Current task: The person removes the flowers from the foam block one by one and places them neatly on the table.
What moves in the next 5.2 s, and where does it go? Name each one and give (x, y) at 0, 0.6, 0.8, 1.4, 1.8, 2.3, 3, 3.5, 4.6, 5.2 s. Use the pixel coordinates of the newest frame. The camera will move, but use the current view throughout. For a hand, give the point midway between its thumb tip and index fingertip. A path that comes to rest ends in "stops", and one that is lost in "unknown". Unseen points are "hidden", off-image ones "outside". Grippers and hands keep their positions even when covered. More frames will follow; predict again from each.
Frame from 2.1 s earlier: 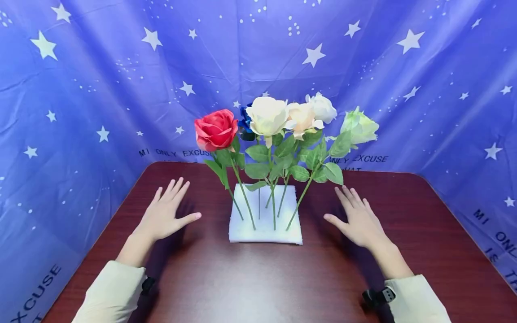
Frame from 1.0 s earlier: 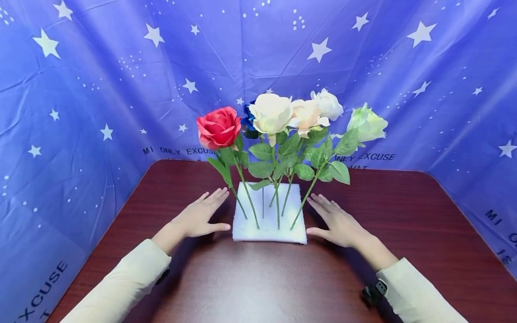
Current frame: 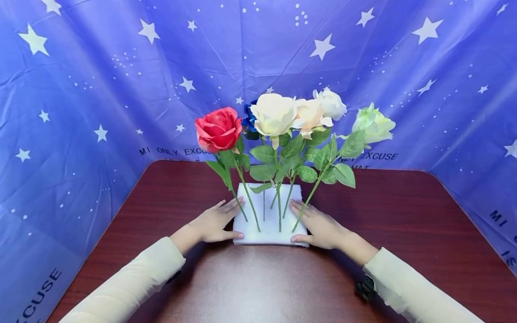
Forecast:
white foam block: (271, 214) (270, 214) (273, 214) (280, 213) (289, 211) (301, 211) (317, 210) (324, 208) (334, 208) (337, 207)
pink tulip: (227, 178) (227, 178) (230, 177) (238, 175) (249, 173) (265, 171) (284, 170) (294, 167) (306, 166) (309, 165)
red rose: (236, 162) (236, 162) (239, 162) (249, 160) (262, 159) (280, 158) (303, 158) (313, 156) (327, 156) (331, 155)

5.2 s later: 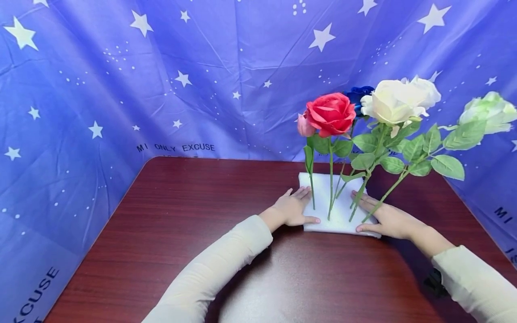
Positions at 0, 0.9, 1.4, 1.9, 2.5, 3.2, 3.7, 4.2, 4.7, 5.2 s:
pink tulip: (309, 161) (310, 161) (310, 161) (308, 160) (302, 160) (294, 157) (279, 155) (268, 157) (261, 169) (248, 181)
left hand: (320, 206) (319, 188) (320, 188) (318, 184) (314, 183) (308, 176) (297, 172) (283, 174) (272, 187) (256, 196)

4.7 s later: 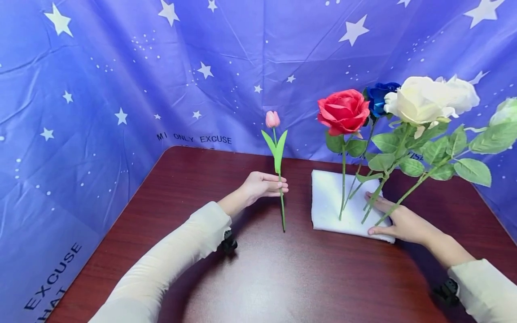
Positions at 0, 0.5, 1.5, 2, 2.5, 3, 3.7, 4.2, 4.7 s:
pink tulip: (278, 165) (265, 177) (226, 186) (208, 180) (194, 177) (191, 178) (188, 180) stops
left hand: (288, 183) (271, 192) (229, 196) (211, 191) (194, 186) (190, 186) (187, 186) (186, 185) (188, 177)

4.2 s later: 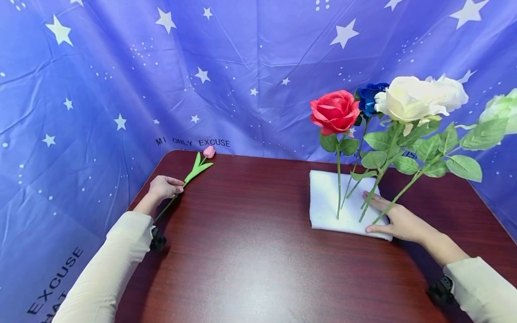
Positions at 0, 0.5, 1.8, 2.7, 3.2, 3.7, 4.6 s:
left hand: (185, 188) (187, 180) (274, 180) (334, 187) (351, 195) (350, 191) (343, 189)

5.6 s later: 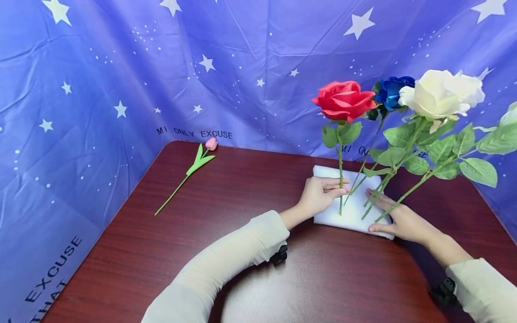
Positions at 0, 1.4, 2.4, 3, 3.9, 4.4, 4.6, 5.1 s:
red rose: (341, 142) (340, 140) (295, 143) (258, 149) (216, 159) (213, 174) (211, 174) (205, 175)
left hand: (354, 188) (351, 185) (303, 184) (265, 186) (215, 186) (210, 195) (207, 196) (202, 196)

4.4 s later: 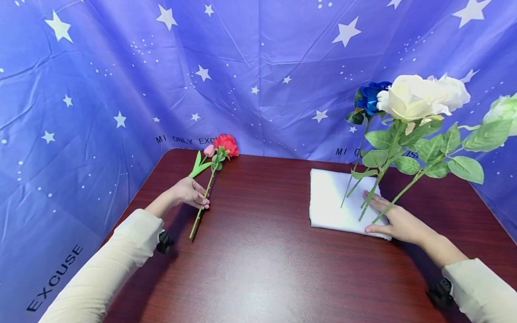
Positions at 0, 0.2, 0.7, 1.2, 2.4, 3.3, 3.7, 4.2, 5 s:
red rose: (211, 179) (208, 179) (203, 180) (198, 179) (195, 180) stops
left hand: (208, 200) (205, 201) (201, 202) (196, 200) (192, 199) (188, 197) (188, 194) (193, 184) (268, 168)

